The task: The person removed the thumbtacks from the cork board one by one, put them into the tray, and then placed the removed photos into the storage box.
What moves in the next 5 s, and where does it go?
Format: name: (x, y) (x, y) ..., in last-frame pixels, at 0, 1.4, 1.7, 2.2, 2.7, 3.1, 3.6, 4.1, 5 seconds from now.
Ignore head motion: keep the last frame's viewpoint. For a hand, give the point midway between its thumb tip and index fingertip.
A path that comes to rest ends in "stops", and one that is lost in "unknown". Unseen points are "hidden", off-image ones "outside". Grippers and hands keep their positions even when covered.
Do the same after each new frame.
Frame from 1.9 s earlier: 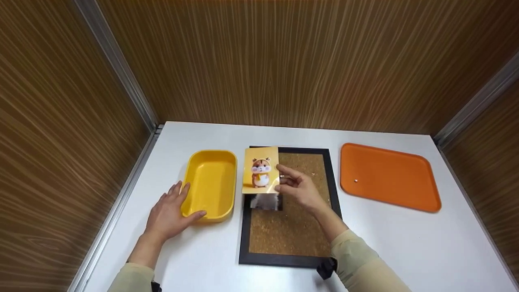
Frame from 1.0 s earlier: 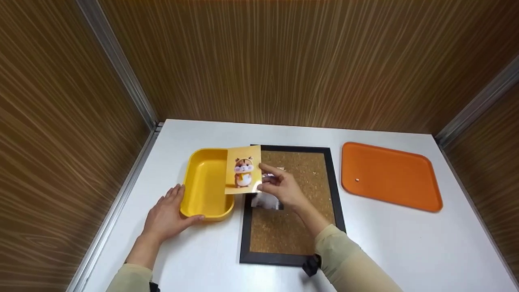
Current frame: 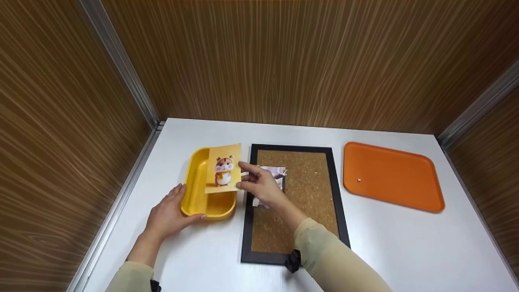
yellow hamster photo: (224, 169) (211, 173) (211, 175) (208, 180) (206, 182) (206, 183) (208, 183) (209, 183) (212, 187)
right hand: (242, 171) (227, 175) (226, 177) (222, 180) (220, 182) (219, 183) (219, 184) (218, 183) (242, 163)

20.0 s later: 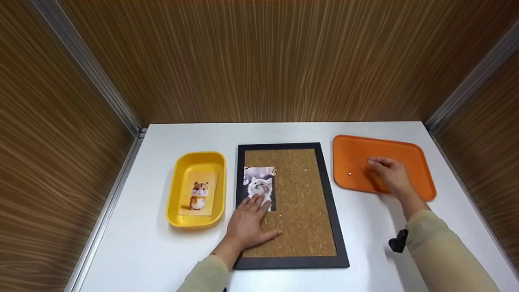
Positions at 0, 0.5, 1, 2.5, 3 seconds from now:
small metal thumbtack: (368, 161) (371, 166) (372, 168) (370, 174) (370, 174)

